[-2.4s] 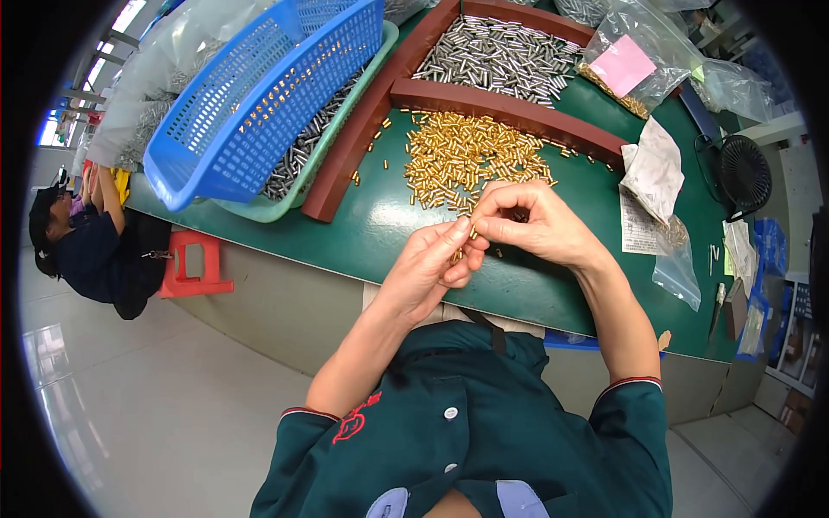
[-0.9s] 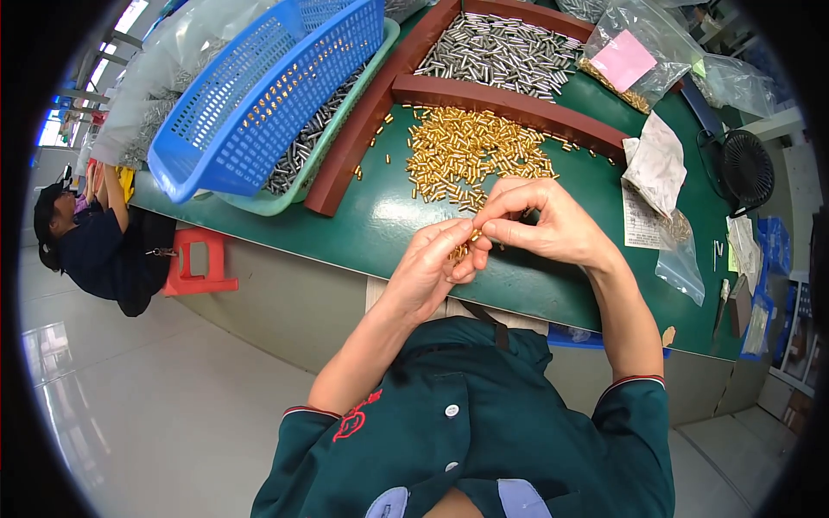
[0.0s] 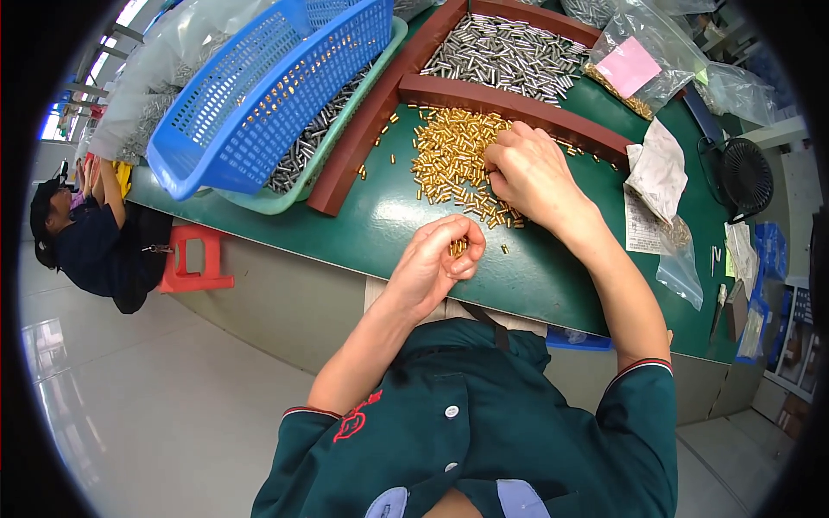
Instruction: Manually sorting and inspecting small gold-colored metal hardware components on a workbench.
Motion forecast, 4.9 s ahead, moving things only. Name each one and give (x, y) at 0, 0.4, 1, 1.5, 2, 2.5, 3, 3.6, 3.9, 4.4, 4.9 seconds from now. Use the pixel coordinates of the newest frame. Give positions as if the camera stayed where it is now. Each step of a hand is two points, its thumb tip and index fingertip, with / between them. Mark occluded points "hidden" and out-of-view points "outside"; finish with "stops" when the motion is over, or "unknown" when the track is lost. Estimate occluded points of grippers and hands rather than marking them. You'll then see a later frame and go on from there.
left hand: (459, 222)/(471, 242) (462, 218)/(474, 239) (477, 213)/(488, 235) (466, 218)/(477, 233) (453, 220)/(472, 233) (195, 59)/(225, 53) (206, 62)/(199, 37) (446, 211)/(444, 203) (456, 204)/(456, 196) (468, 218)/(461, 196) (474, 218)/(477, 207)
right hand: (497, 171)/(495, 167) (495, 168)/(498, 163) (493, 220)/(488, 224) (492, 224)/(481, 224) (483, 233)/(480, 226) (539, 169)/(539, 175) (515, 196)/(514, 193) (503, 192)/(505, 188) (496, 192)/(500, 190) (492, 206)/(494, 198) (488, 220)/(486, 209)

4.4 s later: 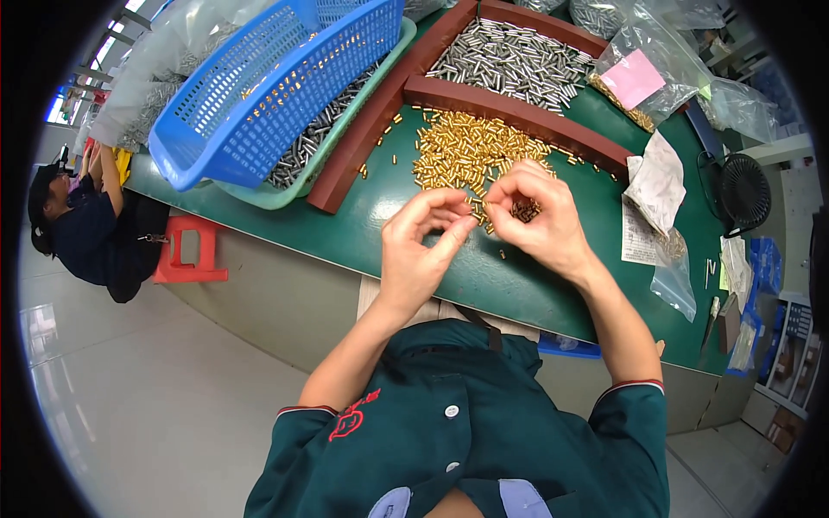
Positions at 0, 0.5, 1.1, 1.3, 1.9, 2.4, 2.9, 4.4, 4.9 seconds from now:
handful of small gold metal parts: hidden hidden hidden hidden (458, 239) (458, 236) (458, 239) (465, 255) (457, 252)
left hand: (467, 222)/(461, 200) (473, 222)/(477, 212) (470, 218)/(473, 211) (471, 218)/(477, 214) (453, 207)/(465, 223) (455, 210)/(467, 225) (456, 212)/(470, 227) (465, 211)/(482, 248) (459, 215)/(471, 240)
right hand: (492, 212)/(494, 204) (487, 225)/(486, 214) (490, 213)/(482, 217) (484, 218)/(484, 222) (509, 166)/(513, 156) (474, 157)/(467, 142) (486, 157)/(481, 150) (491, 217)/(482, 224) (487, 227)/(474, 221)

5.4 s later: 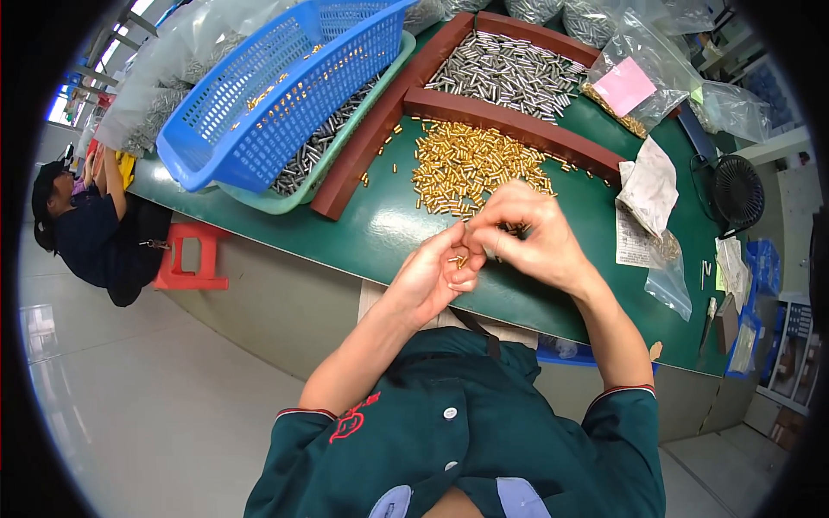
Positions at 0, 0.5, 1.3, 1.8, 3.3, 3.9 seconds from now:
right hand: (482, 229)/(479, 223) (484, 175)/(482, 169) (473, 176)/(473, 172) (483, 229)/(476, 224) (519, 197)/(516, 189) (500, 195)/(502, 193)

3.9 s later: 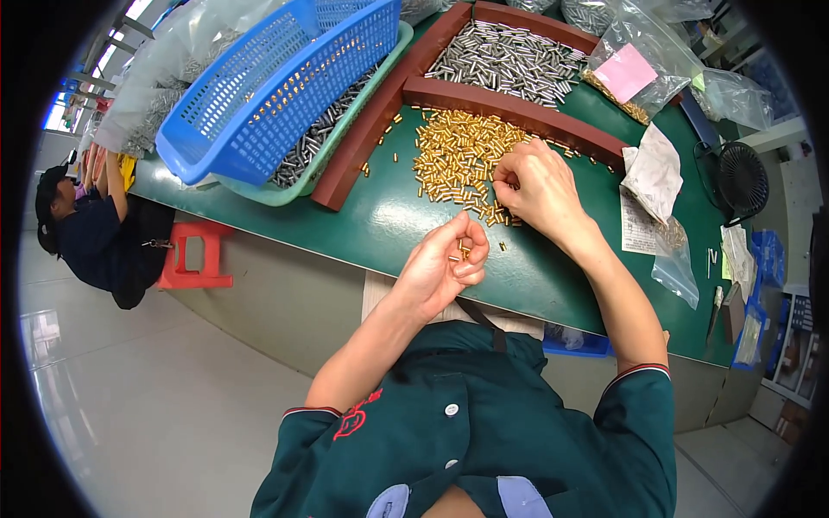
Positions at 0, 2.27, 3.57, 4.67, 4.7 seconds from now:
right hand: (501, 183)/(504, 180) (461, 189)/(459, 182) (487, 209)/(476, 213) (481, 210)/(472, 213) (480, 211)/(472, 216)

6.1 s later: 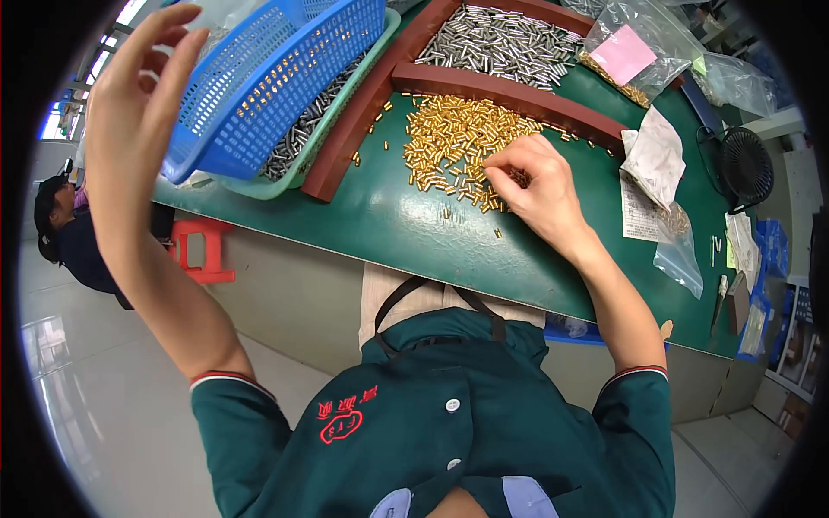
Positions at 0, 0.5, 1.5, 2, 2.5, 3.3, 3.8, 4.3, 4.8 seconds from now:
small gold metal sleeve: hidden hidden hidden (470, 181) (471, 187) (477, 200) hidden hidden hidden
left hand: (198, 43)/(197, 22) (448, 174)/(456, 163) (454, 165)/(453, 158) (457, 189)/(460, 177) (465, 193)/(467, 177) (460, 193)/(482, 195) (334, 107)/(363, 117) (193, 60)/(194, 48) (420, 185)/(420, 179)
right hand: (490, 171)/(491, 168) (476, 173)/(478, 167) (487, 184)/(488, 178) (479, 191)/(479, 186) (478, 197)/(482, 189) (490, 189)/(486, 193) (515, 162)/(512, 166) (493, 188)/(495, 186) (484, 203)/(486, 196)

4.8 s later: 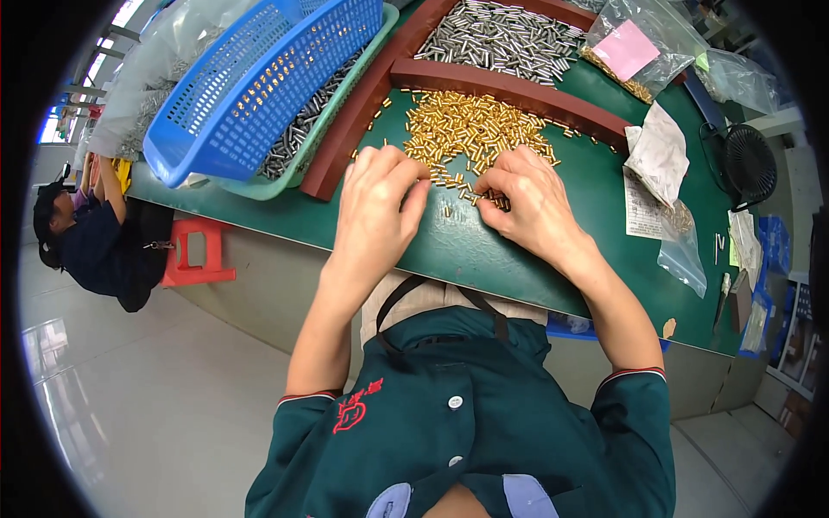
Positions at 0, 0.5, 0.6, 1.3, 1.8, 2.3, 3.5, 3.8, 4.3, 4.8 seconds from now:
left hand: (419, 185)/(418, 179) (463, 179)/(466, 170) (472, 177)/(475, 168) (459, 186)/(459, 179) (462, 193)/(460, 182) (451, 190)/(462, 193) (162, 73)/(175, 58) (333, 69)/(331, 51) (472, 159)/(479, 141) (470, 164)/(473, 155)
right hand: (484, 202)/(486, 194) (492, 208)/(498, 205) (493, 207)/(499, 204) (482, 192)/(488, 186) (477, 198)/(477, 186) (485, 188)/(475, 199) (524, 147)/(522, 141) (515, 133)/(515, 115) (497, 159)/(496, 150) (508, 160)/(506, 156)

